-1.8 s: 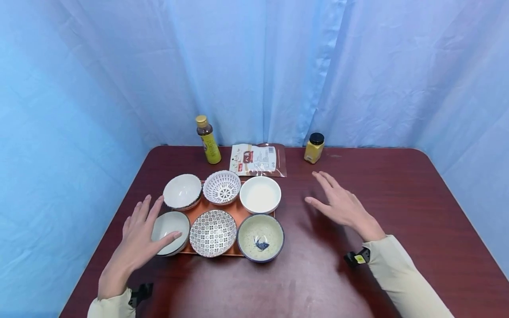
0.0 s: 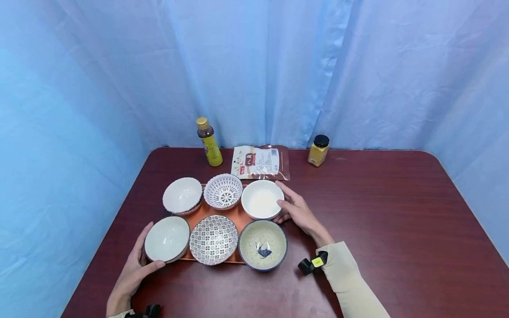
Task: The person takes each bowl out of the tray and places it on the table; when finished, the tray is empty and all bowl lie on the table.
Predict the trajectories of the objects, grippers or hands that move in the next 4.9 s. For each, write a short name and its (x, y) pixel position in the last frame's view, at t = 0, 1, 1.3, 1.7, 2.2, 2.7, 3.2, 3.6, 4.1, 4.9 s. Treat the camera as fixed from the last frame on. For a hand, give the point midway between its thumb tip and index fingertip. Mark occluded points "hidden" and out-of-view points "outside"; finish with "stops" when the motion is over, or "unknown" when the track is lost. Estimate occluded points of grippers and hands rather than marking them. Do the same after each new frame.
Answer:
plain white bowl: (262, 201) (272, 192) (279, 191) (292, 188) (299, 189) stops
right hand: (281, 189) (293, 184) (300, 183) (312, 182) (319, 183) (319, 183) (320, 179) (333, 173) (326, 172) (295, 202)

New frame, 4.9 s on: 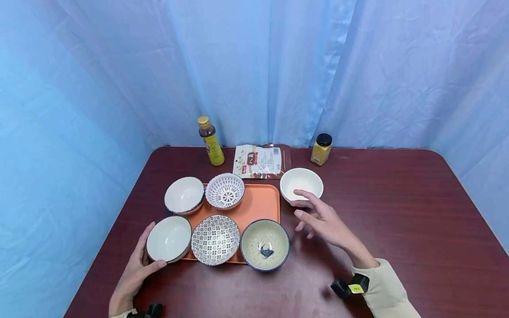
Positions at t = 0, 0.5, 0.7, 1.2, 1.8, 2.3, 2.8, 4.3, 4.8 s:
greenish bowl with blue fish motif: (265, 246) (265, 246) (265, 246) (265, 245) (265, 245) (265, 244) (274, 231) (346, 184) (351, 186)
right hand: (298, 201) (284, 218) (281, 223) (277, 229) (278, 228) (279, 227) (289, 216) (365, 179) (369, 181)

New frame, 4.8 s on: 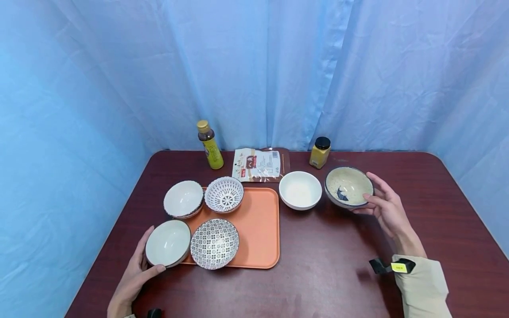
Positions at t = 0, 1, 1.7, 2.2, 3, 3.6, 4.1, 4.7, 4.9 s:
right hand: (368, 184) (361, 187) (362, 186) (372, 186) (369, 179) (304, 192) (268, 201) (253, 198) (248, 195)

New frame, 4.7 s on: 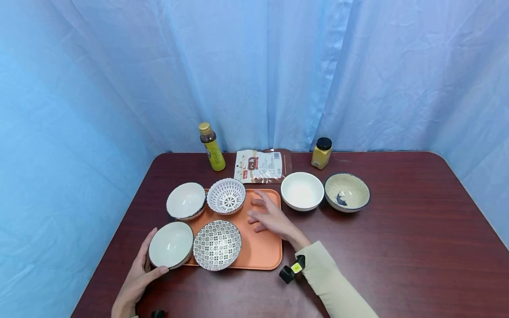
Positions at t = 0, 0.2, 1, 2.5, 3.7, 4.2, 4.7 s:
white bowl with radial dash pattern: (226, 197) (226, 197) (227, 196) (241, 196) (273, 187) (291, 183) (312, 179)
right hand: (255, 199) (250, 197) (242, 191) (260, 190) (293, 182) (311, 179) (332, 177)

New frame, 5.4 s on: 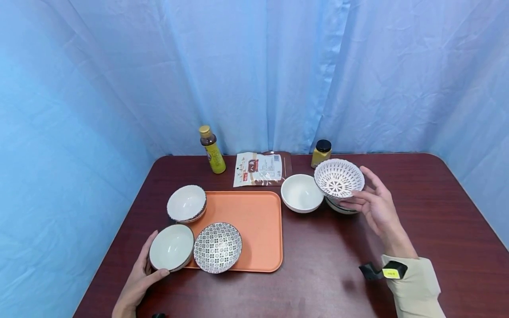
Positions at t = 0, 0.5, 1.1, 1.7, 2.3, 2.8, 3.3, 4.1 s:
white bowl with radial dash pattern: (339, 179) (364, 177) (394, 178) (399, 189) (395, 194) stops
right hand: (358, 178) (384, 178) (417, 181) (420, 190) (414, 195) (412, 194) (420, 194) (441, 182)

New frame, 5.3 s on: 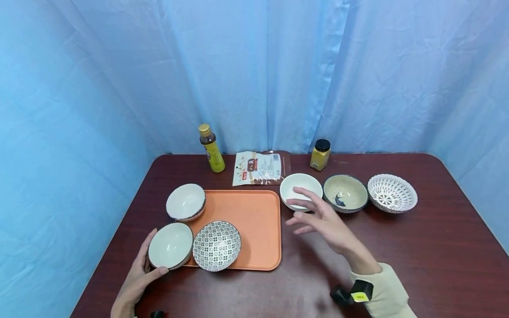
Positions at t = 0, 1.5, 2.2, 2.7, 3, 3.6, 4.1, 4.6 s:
black-and-white checkered bowl: (217, 246) (217, 247) (217, 246) (226, 238) (240, 234) (270, 233) (291, 236) (304, 237)
right hand: (297, 199) (234, 233) (235, 233) (244, 227) (258, 224) (287, 223) (307, 226) (320, 227)

